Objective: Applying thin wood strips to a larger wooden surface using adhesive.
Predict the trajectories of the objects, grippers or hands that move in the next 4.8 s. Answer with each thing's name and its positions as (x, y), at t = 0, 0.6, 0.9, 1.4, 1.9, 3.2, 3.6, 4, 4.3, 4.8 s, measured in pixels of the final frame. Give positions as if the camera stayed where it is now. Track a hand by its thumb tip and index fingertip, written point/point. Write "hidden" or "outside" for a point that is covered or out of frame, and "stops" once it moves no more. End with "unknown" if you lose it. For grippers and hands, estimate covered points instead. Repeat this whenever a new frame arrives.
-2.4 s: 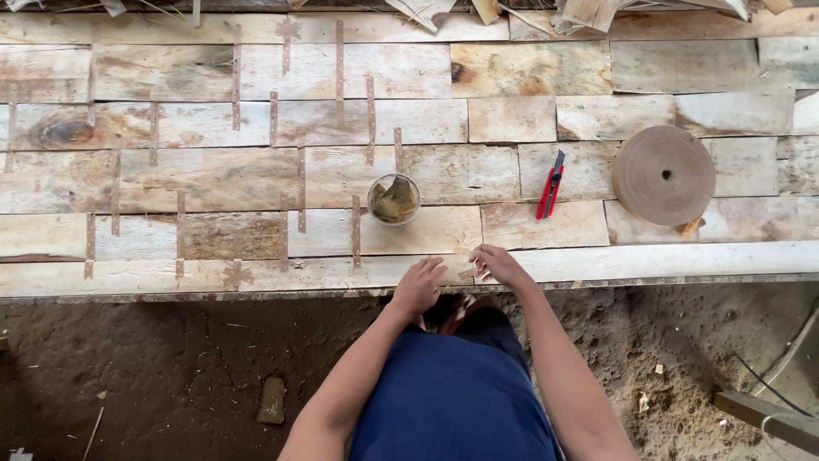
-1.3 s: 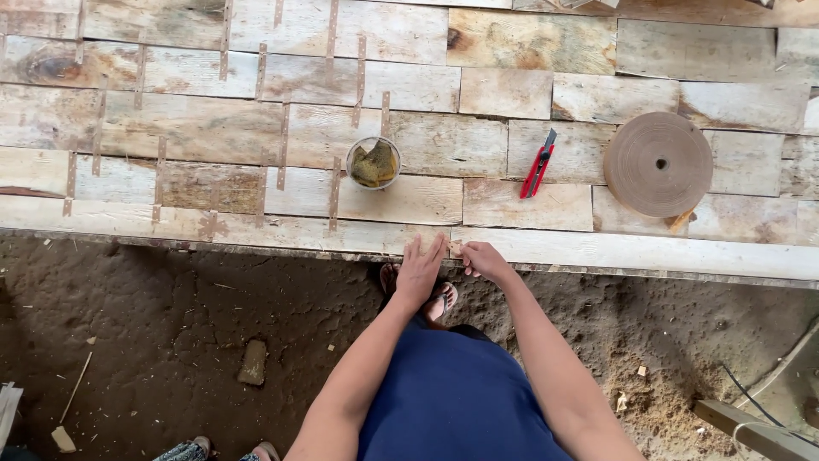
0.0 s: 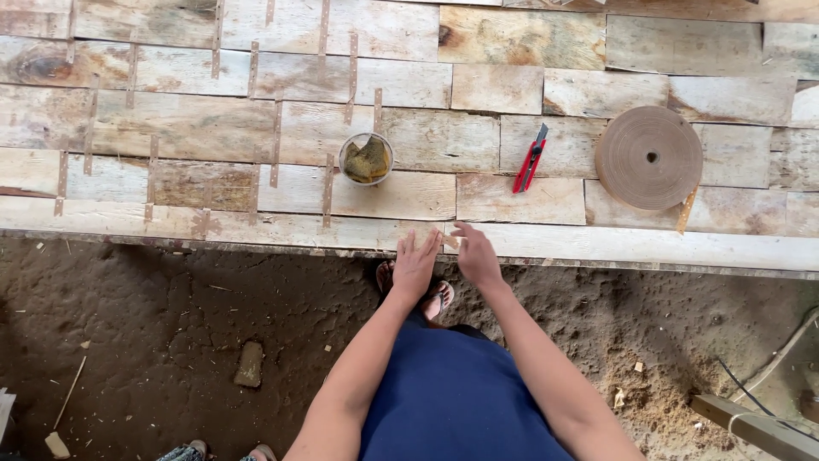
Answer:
left hand: (425, 260)/(440, 236) (426, 261)/(445, 239) (430, 263)/(445, 241) (430, 264)/(443, 240) (447, 266)/(451, 243) (436, 270)/(450, 247) (434, 271)/(451, 246) (429, 275)/(445, 243) (436, 266)/(446, 244) (437, 262)/(447, 244)
right hand: (464, 243)/(452, 228) (463, 262)/(453, 236) (463, 263)/(454, 235) (461, 269)/(449, 237) stops

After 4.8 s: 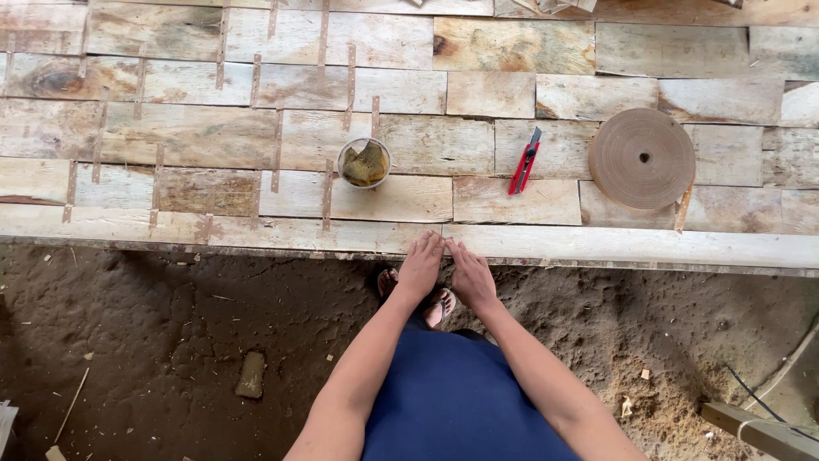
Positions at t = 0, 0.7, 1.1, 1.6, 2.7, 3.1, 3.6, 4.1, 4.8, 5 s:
small brown tape roll: hidden hidden hidden (412, 249) (398, 210) (395, 205) (381, 196) (379, 188) (368, 190) (365, 192)
left hand: (434, 261)/(444, 243) (433, 264)/(442, 249) (431, 266)/(436, 247) (426, 259)/(420, 231) (413, 215)/(416, 202) (405, 210)/(411, 198) (392, 208)/(394, 188) (390, 198)/(389, 180) (381, 186)/(380, 201) (378, 189)/(377, 204)
right hand: (460, 269)/(445, 240) (456, 260)/(449, 241) (454, 250)/(455, 247) (424, 252)/(424, 237) (409, 206)/(416, 196) (406, 200)/(411, 195) (393, 198)/(396, 190) (398, 180)/(404, 172) stops

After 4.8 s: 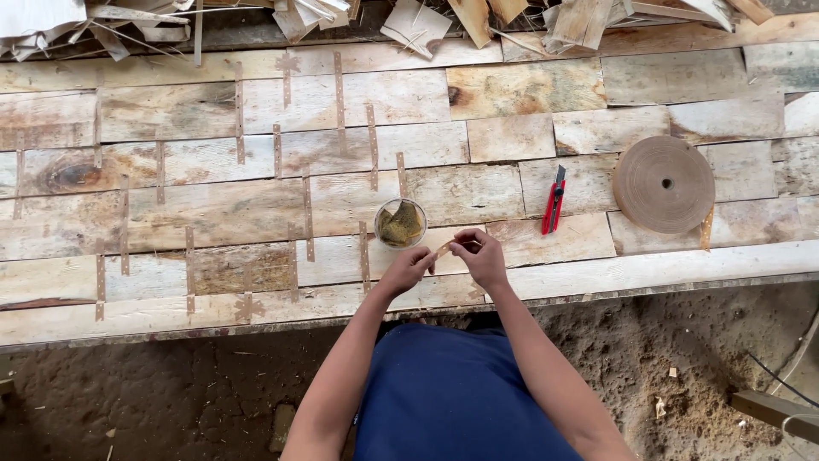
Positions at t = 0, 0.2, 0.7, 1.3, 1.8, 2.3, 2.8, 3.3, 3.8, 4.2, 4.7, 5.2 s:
clear plastic cup with sponge: (401, 223) (401, 223) (401, 223) (401, 223) (401, 223) (401, 223) (401, 223) (401, 223) (401, 223) (401, 223) (402, 222) (427, 237)
strip of brown paper tape: (443, 250) (441, 251) (440, 256) (441, 260) (432, 272) (425, 279) (423, 276) (421, 271) (423, 255) (463, 244) (488, 237) (481, 238)
left hand: (434, 254)/(434, 269) (433, 259)/(433, 274) (426, 262)/(423, 281) (420, 270)/(419, 277) (427, 279)/(423, 286) (420, 280)/(423, 285) (423, 275)/(423, 276) (421, 265)/(422, 267) (411, 248)/(417, 248) (382, 232)/(371, 235) (387, 238)/(379, 230) (392, 244)/(386, 243)
right hand: (450, 245)/(455, 236) (450, 245)/(456, 238) (454, 247)/(461, 241) (465, 253)/(475, 242) (426, 276)/(424, 265) (428, 277)/(429, 267) (426, 276)/(426, 263) (421, 272)/(424, 260) (424, 256)/(432, 245) (455, 245)/(468, 227) (484, 244)/(493, 237) (491, 242)/(496, 242)

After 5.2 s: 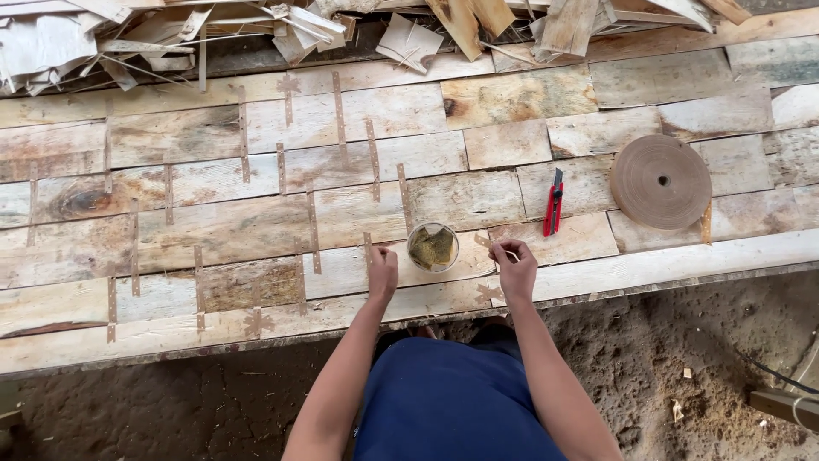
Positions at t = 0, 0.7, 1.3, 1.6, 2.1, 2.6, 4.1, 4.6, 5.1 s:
strip of brown paper tape: (484, 242) (413, 229) (435, 252) (435, 252) (430, 250) (431, 253) (429, 247) (439, 252) (449, 255)
left hand: (396, 253)/(391, 253) (366, 267)/(352, 248) (428, 279)/(436, 252) (425, 282)/(432, 250) (427, 281)/(431, 249) (433, 285)/(438, 247) (438, 279)/(429, 239) stops
right hand: (494, 245)/(499, 245) (421, 233)/(430, 227) (441, 252)/(444, 248) (444, 252)/(443, 256) (436, 256)/(439, 262) (438, 253)/(438, 263) (444, 255)/(444, 260) (451, 255)/(451, 262) (462, 255)/(462, 262)

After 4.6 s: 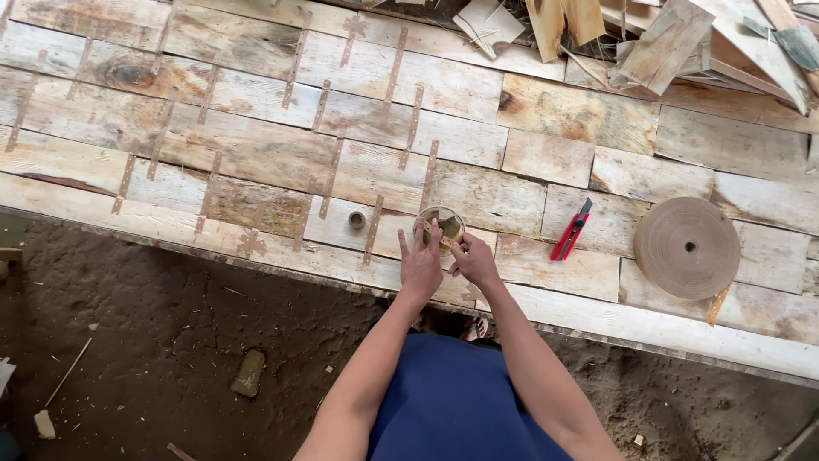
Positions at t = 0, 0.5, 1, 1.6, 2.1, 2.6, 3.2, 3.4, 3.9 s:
clear plastic cup with sponge: (440, 228) (440, 228) (439, 231) (431, 200) (432, 208) stops
strip of brown paper tape: (443, 239) (452, 246) (504, 247) (525, 258) (516, 247) (514, 249) (519, 247) (523, 243) (528, 250)
left hand: (432, 264)/(439, 223) (431, 264)/(440, 226) (433, 259)/(446, 236) (436, 224)/(437, 225) (507, 242)/(510, 235) (512, 250)/(518, 232) (517, 256)/(526, 229) (516, 254)/(519, 231) (529, 253)/(522, 235)
right hand: (453, 246)/(451, 252) (464, 249)/(462, 257) (507, 240)/(504, 245) (543, 244)/(537, 252) (529, 234)/(519, 255) (523, 232)/(520, 258) (530, 238)/(529, 262) (538, 236)/(535, 257) (534, 254)/(542, 237)

